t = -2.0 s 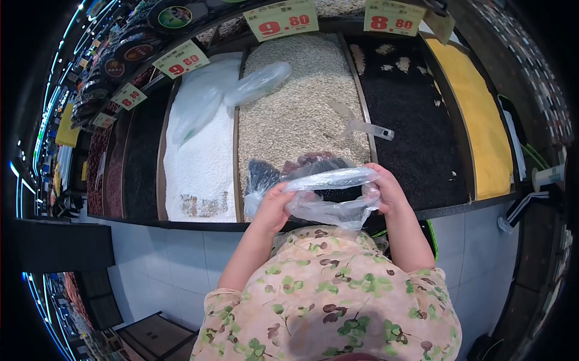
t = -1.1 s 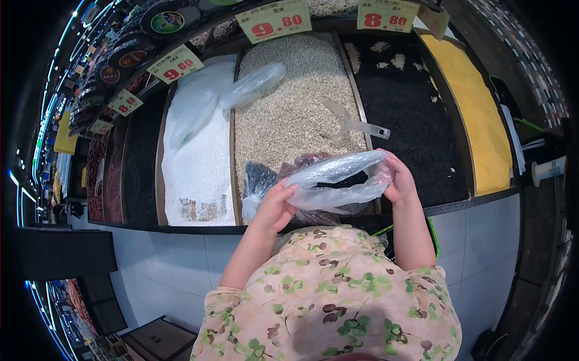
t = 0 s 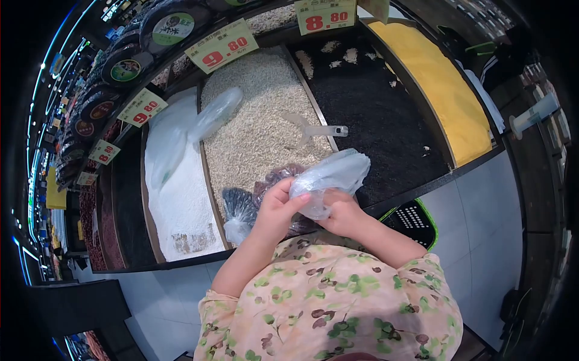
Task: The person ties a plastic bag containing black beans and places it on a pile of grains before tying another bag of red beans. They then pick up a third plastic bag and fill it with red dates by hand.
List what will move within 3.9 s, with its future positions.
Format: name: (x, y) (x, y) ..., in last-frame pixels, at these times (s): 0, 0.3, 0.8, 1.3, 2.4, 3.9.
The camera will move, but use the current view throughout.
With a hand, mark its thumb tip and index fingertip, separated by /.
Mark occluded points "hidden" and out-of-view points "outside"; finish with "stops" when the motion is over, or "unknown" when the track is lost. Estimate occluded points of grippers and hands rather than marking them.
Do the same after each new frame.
open plastic bag of black beans: (329, 182) (318, 185) (290, 180) (237, 142) (251, 143) (251, 143)
clear plastic bag for black rice: (238, 212) (238, 212) (238, 212) (238, 212) (232, 224) (291, 222)
left hand: (306, 197)/(309, 184) (281, 195)/(285, 185) (227, 181)/(233, 172) (165, 143)/(170, 135) (229, 230)/(221, 222) (290, 240)/(290, 229)
right hand: (315, 216)/(315, 203) (321, 217)/(311, 196) (347, 186)/(336, 175) (283, 143)/(278, 138) (328, 178)/(324, 167) (301, 228)/(294, 218)

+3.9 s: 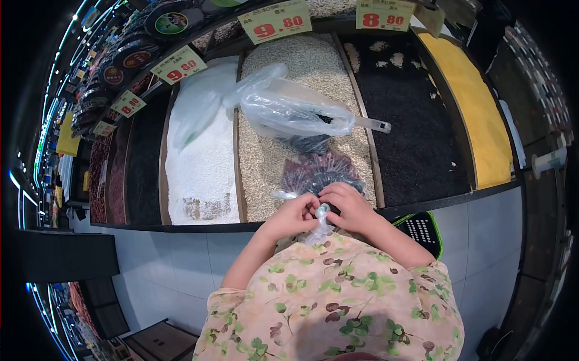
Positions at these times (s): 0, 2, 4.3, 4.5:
clear plastic bag for black rice: (320, 206) (319, 191) stops
right hand: (329, 213)/(325, 201) (325, 192)/(324, 181) stops

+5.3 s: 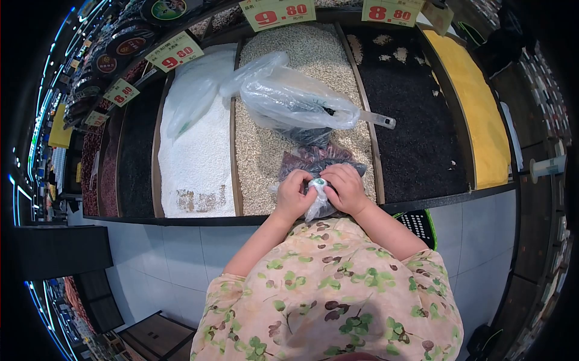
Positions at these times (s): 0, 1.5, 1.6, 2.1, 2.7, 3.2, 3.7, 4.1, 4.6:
clear plastic bag for black rice: (320, 187) (321, 174) (322, 174) (328, 184) (329, 179) (330, 183) (337, 183) (329, 187) (344, 187)
left hand: (313, 187)/(310, 180) (320, 195)/(325, 188) (320, 196)/(324, 186) (323, 199)/(322, 190) (326, 197)/(325, 186) (324, 200)/(324, 191) (323, 199)/(319, 192) (317, 201)/(314, 184) (309, 187)/(306, 169)
right hand: (326, 188)/(326, 177) (331, 192)/(333, 186) (331, 191)/(333, 185) (334, 189)/(333, 182) (333, 189)/(333, 183) (340, 183)/(334, 175) (364, 192)/(357, 185) (347, 197)/(344, 176) (359, 197)/(359, 187)

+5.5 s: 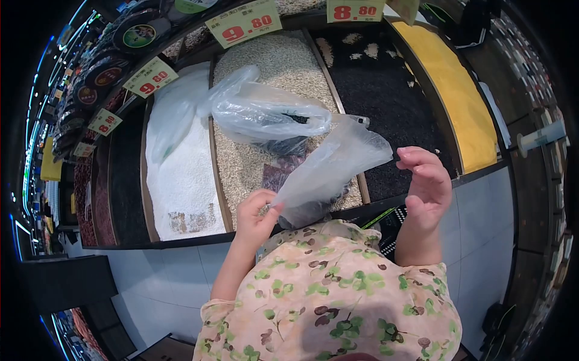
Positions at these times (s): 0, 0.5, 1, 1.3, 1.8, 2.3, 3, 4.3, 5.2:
clear plastic bag for black rice: (324, 176) (312, 173) (328, 181) (330, 192) (331, 200) (328, 202) (317, 195) (387, 165) (405, 140)
left hand: (281, 204)/(279, 202) (279, 213)/(277, 212) (291, 208)/(288, 204) (298, 205)/(297, 201) (298, 207)/(299, 198) (312, 220)/(307, 196) (272, 195)/(277, 196) (373, 178)/(371, 151) (382, 124)/(380, 122)
right hand: (405, 196)/(414, 169) (338, 189)/(333, 166) (326, 217)/(329, 194) (321, 228)/(314, 219) (308, 223)/(307, 203) (305, 231)/(301, 215) (340, 220)/(333, 194) (389, 111)/(375, 113) (422, 94)/(414, 103)

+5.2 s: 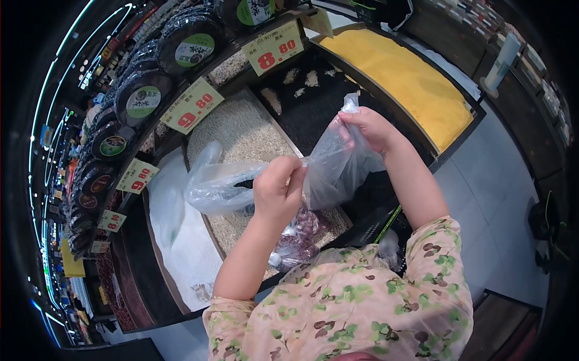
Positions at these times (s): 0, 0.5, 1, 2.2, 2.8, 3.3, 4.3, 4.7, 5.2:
clear plastic bag for black rice: (336, 168) (332, 162) (330, 171) (345, 134) (327, 102) (329, 93) (325, 105) (327, 94) (322, 92)
left hand: (303, 168)/(299, 168) (301, 163)/(300, 161) (307, 165)/(304, 163) (300, 158)/(297, 161) (274, 74)/(271, 81) (264, 62)/(257, 65) (248, 75)/(244, 75) (248, 90)/(241, 87) (221, 86)/(225, 89)
right hand: (340, 114)/(337, 127) (343, 120)/(337, 128) (330, 164)/(330, 163) (370, 100)/(362, 104) (375, 92)/(363, 91) (386, 90)/(370, 88) (388, 95)/(373, 94) (396, 92)/(382, 89) (401, 89)/(385, 88)

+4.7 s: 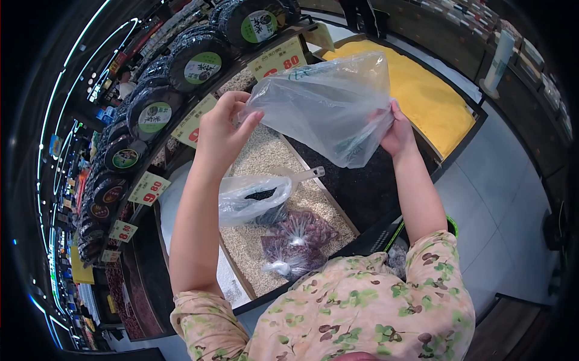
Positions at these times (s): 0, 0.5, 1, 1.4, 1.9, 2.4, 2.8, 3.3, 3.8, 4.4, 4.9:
clear plastic bag for black rice: (327, 108) (323, 107) (322, 110) (312, 122) (297, 189) (299, 205) (316, 228) (332, 230) (286, 262) (263, 307) (263, 297)
left hand: (254, 108)/(248, 105) (230, 105)/(234, 107) (237, 125)/(237, 129) (234, 156)/(232, 144) (233, 209)/(230, 177) (261, 240)/(257, 221) (290, 262)/(279, 239) (304, 262)/(307, 255) (242, 267)/(253, 258) (237, 310)/(253, 295) (250, 307)/(249, 299)
right hand: (395, 102)/(381, 100) (399, 99)/(384, 99) (403, 101)/(389, 104) (399, 102)/(383, 101) (377, 198)/(356, 175) (343, 242)/(322, 170) (309, 238)/(298, 224) (311, 277)/(307, 272) (320, 273)/(305, 258) (285, 295)/(266, 281) (275, 287)/(270, 282)

